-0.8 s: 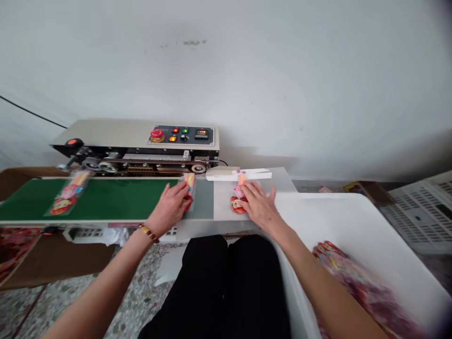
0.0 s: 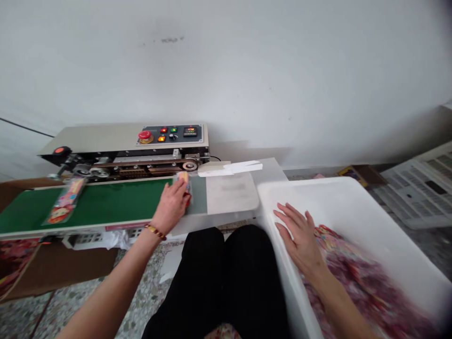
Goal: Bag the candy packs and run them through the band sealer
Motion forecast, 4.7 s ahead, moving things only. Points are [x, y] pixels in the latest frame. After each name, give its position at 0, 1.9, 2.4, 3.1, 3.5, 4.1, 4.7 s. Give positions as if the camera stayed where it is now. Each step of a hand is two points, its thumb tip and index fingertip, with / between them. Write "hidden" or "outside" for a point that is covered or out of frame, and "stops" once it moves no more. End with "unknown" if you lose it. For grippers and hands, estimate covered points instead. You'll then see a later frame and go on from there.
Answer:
bunch of candy packs: hidden hidden hidden [362, 230] [267, 200] [234, 186] [223, 187]

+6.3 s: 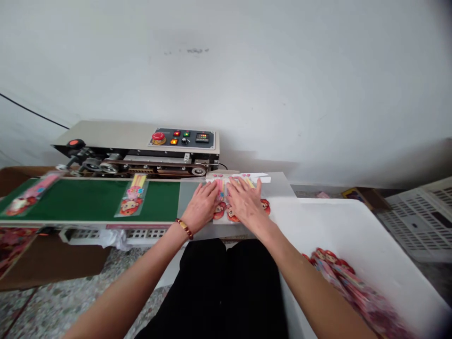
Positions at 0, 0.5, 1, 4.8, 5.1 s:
candy pack with cartoon girl: [219, 200] [167, 191] [99, 195] hidden hidden
candy pack with cartoon girl: hidden [213, 201] [185, 196] hidden hidden
left hand: [215, 199]/[220, 189] [187, 196]/[191, 187] [183, 196]/[186, 188] [281, 253]/[292, 238] [365, 294]/[350, 229]
right hand: [228, 194]/[222, 186] [213, 196]/[209, 188] [223, 199]/[219, 190] [420, 288]/[406, 286] [421, 272]/[408, 276]

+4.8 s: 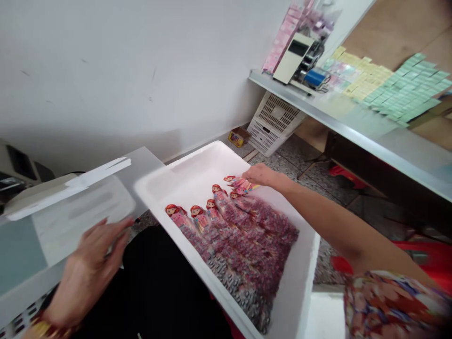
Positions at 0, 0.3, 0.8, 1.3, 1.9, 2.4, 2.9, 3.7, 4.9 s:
bunch of candy packs: [240, 186] [218, 190] [111, 195] [88, 200] [80, 210] [77, 210] [80, 211] [76, 215] [70, 217]
candy pack with cartoon girl: hidden hidden hidden hidden [31, 235] outside hidden hidden hidden
candy pack with cartoon girl: hidden hidden hidden hidden hidden [22, 238] outside hidden hidden
left hand: [142, 233]/[145, 211] [208, 211]/[184, 173] [119, 205]/[114, 193] [84, 202]/[71, 197] [38, 233]/[44, 214] outside outside/[8, 234] outside [38, 233]/[43, 214]
right hand: [248, 178]/[247, 181] [224, 175]/[223, 181] [109, 150]/[112, 151] [76, 191]/[88, 179] [73, 198]/[65, 203] [43, 218]/[30, 225] [60, 215]/[54, 212] [53, 218]/[45, 214] [58, 216]/[46, 210]

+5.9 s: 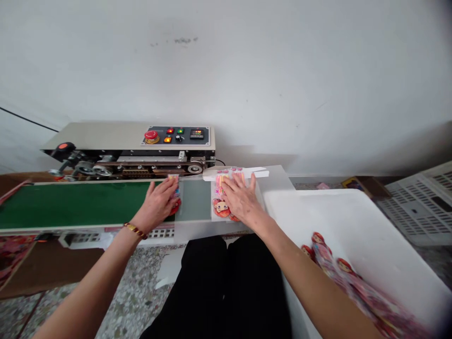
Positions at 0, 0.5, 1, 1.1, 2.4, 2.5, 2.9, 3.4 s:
bunch of candy packs: [231, 196] [235, 196] [233, 196] [234, 196] [228, 194] [232, 197] [212, 197] [211, 197]
candy pack with cartoon girl: [173, 195] [26, 197] [26, 197] [26, 197] hidden hidden hidden hidden
candy pack with cartoon girl: [221, 196] [205, 194] [137, 196] [137, 196] hidden hidden hidden hidden
pink candy pack: hidden [220, 195] [216, 197] [211, 195] [35, 197] [35, 197] hidden hidden
pink candy pack: hidden hidden hidden hidden [213, 196] [215, 195] [177, 193] [107, 196]
left hand: [176, 195]/[181, 183] [207, 197]/[210, 186] [211, 196]/[217, 186] [211, 196]/[217, 184] [205, 197]/[211, 186] [215, 198]/[220, 186] [182, 196]/[185, 186] [205, 196]/[208, 186]
right hand: [225, 192]/[218, 184] [229, 190]/[222, 181] [224, 191]/[218, 184] [229, 190]/[224, 180] [217, 189]/[213, 180] [228, 188]/[224, 179] [211, 189]/[208, 182] [219, 192]/[214, 183]

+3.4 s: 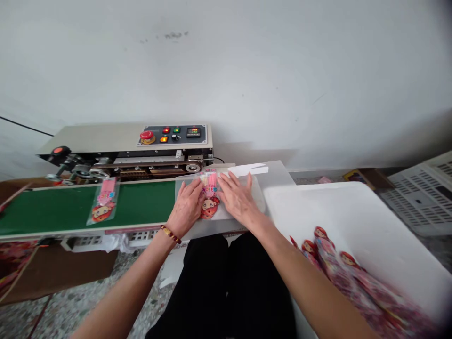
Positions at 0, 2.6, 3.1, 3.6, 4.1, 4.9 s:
bunch of candy packs: hidden [336, 259] [336, 254] [342, 252] [383, 261] [268, 191]
right hand: [218, 190]/[213, 182] [344, 289]/[333, 255] [333, 276]/[325, 256] [353, 254]/[342, 245] [426, 267]/[389, 252] [273, 187]/[264, 184]

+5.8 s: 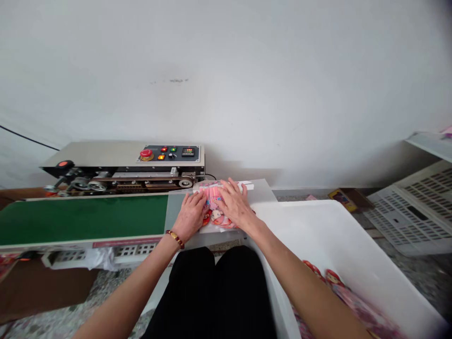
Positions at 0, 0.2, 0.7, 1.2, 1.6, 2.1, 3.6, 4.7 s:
bunch of candy packs: [218, 204] [221, 205] [225, 206] [229, 205] [228, 206] [227, 205] [226, 206] [230, 205]
pink candy pack: hidden [203, 206] [170, 203] [101, 210] [101, 210] hidden hidden hidden
pink candy pack: hidden hidden [202, 207] [190, 207] [142, 209] [142, 209] hidden hidden
candy pack with cartoon girl: hidden hidden hidden hidden hidden hidden [171, 207] [27, 212]
candy pack with cartoon girl: hidden hidden hidden hidden hidden hidden [202, 209] [113, 210]
left hand: [206, 206]/[209, 197] [205, 205]/[209, 197] [176, 204]/[181, 196] [190, 206]/[195, 197] [189, 205]/[194, 196] [201, 207]/[205, 197] [173, 210]/[177, 199] [203, 208]/[207, 196]
right hand: [217, 198]/[216, 190] [215, 202]/[212, 196] [201, 205]/[202, 198] [215, 202]/[210, 194] [203, 201]/[200, 194] [209, 198]/[206, 195] [206, 205]/[202, 199] [214, 202]/[207, 196]

